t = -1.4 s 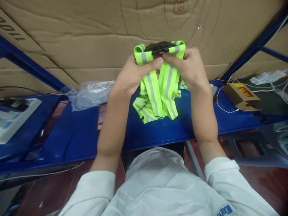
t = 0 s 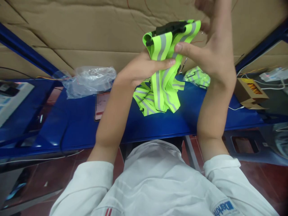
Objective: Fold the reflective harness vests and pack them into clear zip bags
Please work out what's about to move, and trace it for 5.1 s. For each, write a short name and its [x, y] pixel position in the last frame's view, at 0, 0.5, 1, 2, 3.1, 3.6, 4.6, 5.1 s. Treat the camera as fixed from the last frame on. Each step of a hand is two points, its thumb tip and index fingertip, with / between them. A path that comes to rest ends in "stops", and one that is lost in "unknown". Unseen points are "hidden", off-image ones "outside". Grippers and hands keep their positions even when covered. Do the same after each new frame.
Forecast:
neon reflective harness vest with black buckle: [166, 60] [181, 53] [163, 66] [179, 61] [166, 66] [176, 60] [169, 72] [168, 70]
left hand: [177, 64]/[179, 51] [189, 81]/[188, 74] [177, 78]/[176, 67] [185, 84]/[186, 78] [178, 79]/[177, 70] [178, 89]/[178, 84] [176, 82]/[176, 73] [178, 81]/[177, 72]

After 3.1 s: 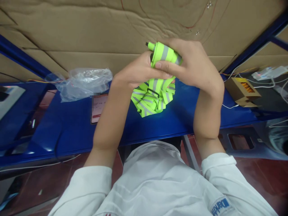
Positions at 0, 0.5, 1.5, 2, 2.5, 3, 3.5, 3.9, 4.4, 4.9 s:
neon reflective harness vest with black buckle: [162, 67] [172, 62] [165, 73] [164, 71] [170, 66] [180, 56] [183, 53] [190, 54] [180, 53] [178, 52]
left hand: [174, 80]/[173, 72] [174, 90]/[174, 85] [172, 83]/[172, 75] [174, 82]/[173, 73] [171, 69]/[168, 76] [167, 76]/[164, 80] [166, 70]/[165, 70] [173, 75]/[176, 63] [178, 73]/[182, 42] [183, 86]/[183, 74]
right hand: [155, 64]/[153, 53] [167, 45]/[171, 63] unknown

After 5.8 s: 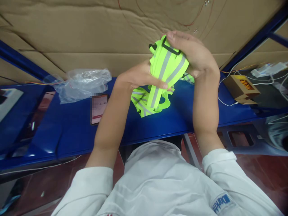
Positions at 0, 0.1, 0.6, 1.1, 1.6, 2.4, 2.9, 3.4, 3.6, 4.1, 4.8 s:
neon reflective harness vest with black buckle: [166, 67] [165, 69] [164, 69] [175, 59] [177, 57] [177, 49] [180, 52] [178, 58] [177, 57] [175, 62] [172, 58]
left hand: [171, 89]/[172, 77] [171, 86]/[172, 74] [175, 82]/[178, 72] [178, 84]/[180, 73] [180, 84]/[180, 70] [181, 79]/[180, 74] [170, 73]/[171, 77] [172, 46]/[165, 53] [181, 67]/[177, 49] [168, 74]/[168, 62] [181, 78]/[179, 67]
right hand: [160, 38]/[164, 44] [164, 39]/[169, 41] [156, 67]/[152, 44] [169, 48]/[171, 48] [170, 49]/[172, 37] [171, 41]/[174, 5] [179, 37]/[178, 43] [175, 53]/[178, 36] [174, 48]/[174, 37] [175, 54]/[174, 39] [166, 49]/[165, 39]

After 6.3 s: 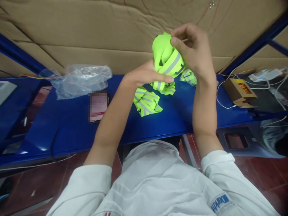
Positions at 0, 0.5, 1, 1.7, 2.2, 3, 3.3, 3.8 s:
neon reflective harness vest with black buckle: [167, 59] [165, 60] [173, 50] [171, 44] [175, 40] [162, 62] [161, 58] [166, 40]
left hand: [174, 83]/[177, 67] [176, 83]/[177, 69] [175, 66]/[172, 68] [175, 23]/[170, 22] [173, 42]/[175, 17] [166, 82]/[167, 75] [159, 75]/[162, 74] [165, 63]/[162, 54]
right hand: [168, 40]/[170, 43] [159, 69]/[156, 29] [167, 51]/[170, 28] [165, 58]/[175, 6] [172, 52]/outside [166, 72]/[152, 41] [154, 73]/[149, 45] [161, 40]/[163, 38]

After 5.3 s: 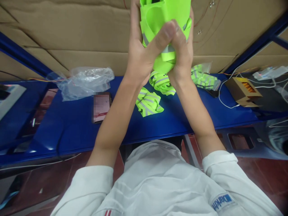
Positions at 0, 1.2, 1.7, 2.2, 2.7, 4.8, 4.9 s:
neon reflective harness vest with black buckle: [165, 27] [120, 10] [153, 69] [153, 65] [146, 57] [172, 40] [178, 52]
clear zip bag: [92, 79] [128, 66] [179, 43] [165, 37] [143, 12] [144, 7] [153, 12]
left hand: [160, 29]/outside outside [160, 67]/[161, 55] [161, 59]/[159, 51] unknown
right hand: [172, 28]/outside [137, 59]/[140, 55] [196, 38]/[200, 37] [182, 37]/[185, 20] [139, 75]/[137, 43] [175, 35]/[169, 33] [184, 48]/[175, 45]

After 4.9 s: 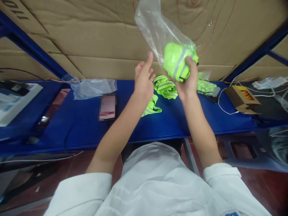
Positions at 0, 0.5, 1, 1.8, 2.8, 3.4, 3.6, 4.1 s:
neon reflective harness vest with black buckle: [180, 61] [160, 107] [157, 109] [157, 106] [161, 106] [162, 108] [162, 108] [160, 111]
clear zip bag: [160, 33] [142, 86] [146, 98] [146, 93] [148, 93] [146, 100] [144, 102] [145, 108]
left hand: [150, 55]/[150, 61] [162, 99]/[158, 96] [156, 102]/[154, 101] [159, 105]/[157, 104] [151, 113]/[145, 106] [156, 119]/[154, 113] [158, 122]/[157, 122] [151, 121]/[157, 109]
right hand: [185, 58]/[177, 55] [170, 106]/[166, 101] [161, 110]/[159, 105] [161, 112]/[165, 113] [163, 114]/[172, 107] [163, 115]/[172, 107] [164, 115]/[172, 108] [163, 117]/[168, 110]

